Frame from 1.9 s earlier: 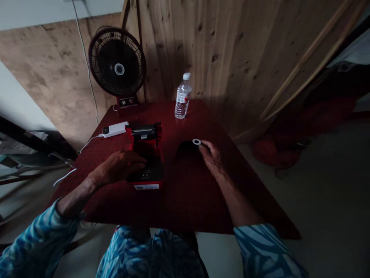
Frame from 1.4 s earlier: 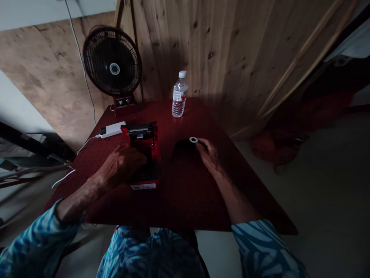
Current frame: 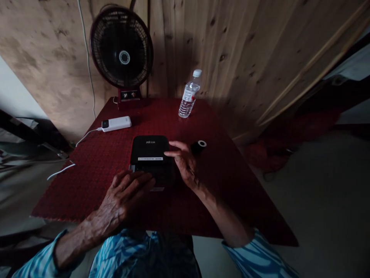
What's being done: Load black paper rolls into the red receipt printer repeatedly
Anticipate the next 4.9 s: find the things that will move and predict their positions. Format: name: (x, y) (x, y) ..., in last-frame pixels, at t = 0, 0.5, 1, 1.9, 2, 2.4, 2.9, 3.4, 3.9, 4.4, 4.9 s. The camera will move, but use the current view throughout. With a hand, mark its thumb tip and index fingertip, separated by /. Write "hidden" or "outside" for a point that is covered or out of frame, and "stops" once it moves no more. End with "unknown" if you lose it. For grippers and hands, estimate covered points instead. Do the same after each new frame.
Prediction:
black paper roll with white core: (151, 151) (151, 151) (151, 151) (151, 151) (151, 151) (151, 151) (151, 151) (149, 152) (136, 147) (120, 141) (115, 152)
left hand: (142, 196)/(156, 182) (127, 166)/(137, 158) (134, 165)/(133, 147) (133, 164)/(135, 146) (133, 164)/(134, 145) (132, 164)/(132, 145) (143, 154)/(144, 141) (145, 151)/(151, 154) unknown
right hand: (177, 157)/(163, 156) (178, 164)/(164, 156) (173, 162)/(168, 147) (173, 163)/(168, 149) unknown

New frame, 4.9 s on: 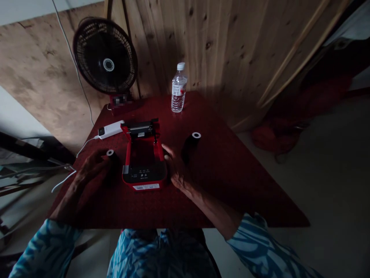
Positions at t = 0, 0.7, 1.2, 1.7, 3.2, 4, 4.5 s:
black paper roll with white core: (193, 141) (193, 141) (192, 142) hidden (146, 154) (146, 158) (145, 158)
left hand: (111, 160)/(108, 153) (116, 136)/(115, 118) (118, 149)/(115, 133) (137, 167)/(139, 151) (137, 155)/(145, 151) (138, 178)/(139, 168) (139, 177)/(142, 168)
right hand: (165, 155)/(160, 143) (165, 154)/(159, 143) (195, 142)/(198, 124) unknown

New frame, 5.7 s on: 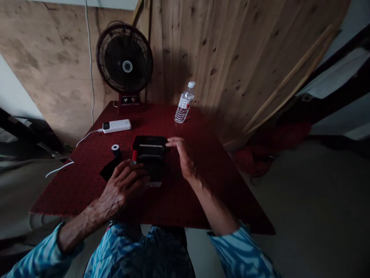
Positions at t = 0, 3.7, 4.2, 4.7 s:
left hand: (144, 186)/(151, 180) (137, 162)/(138, 155) (140, 155)/(141, 151) (146, 153)/(152, 157)

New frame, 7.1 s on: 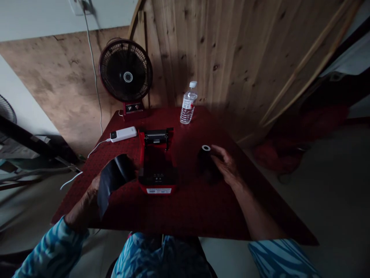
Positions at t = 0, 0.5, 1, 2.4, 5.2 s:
black paper roll with white core: hidden (125, 179) (138, 182) (156, 148) (158, 158)
right hand: (210, 155)/(209, 146) (212, 153)/(211, 147) (154, 192)/(141, 181) (164, 136)/(162, 136) (165, 154)/(164, 158)

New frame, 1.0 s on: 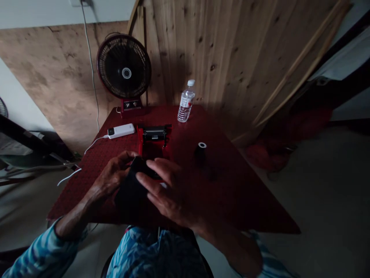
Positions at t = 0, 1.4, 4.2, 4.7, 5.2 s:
red and black receipt printer: (154, 148) (154, 148) (154, 148) (154, 148) (156, 160)
black paper roll with white core: (138, 176) (155, 144) (156, 154) stops
right hand: (153, 186)/(141, 174) (163, 131)/(161, 131) (164, 149)/(163, 153) (167, 167)/(163, 162) (172, 127)/(166, 122)

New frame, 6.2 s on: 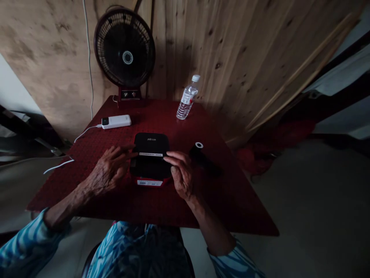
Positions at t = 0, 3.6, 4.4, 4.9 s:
red and black receipt printer: (151, 159) (150, 156) (150, 157) (156, 146)
black paper roll with white core: hidden (151, 150) (152, 161) (155, 177)
left hand: (125, 161)/(139, 155) (151, 145)/(152, 146) unknown
right hand: (173, 168)/(161, 159) (170, 159)/(164, 149) (169, 158)/(161, 150) (196, 155)/(175, 142)

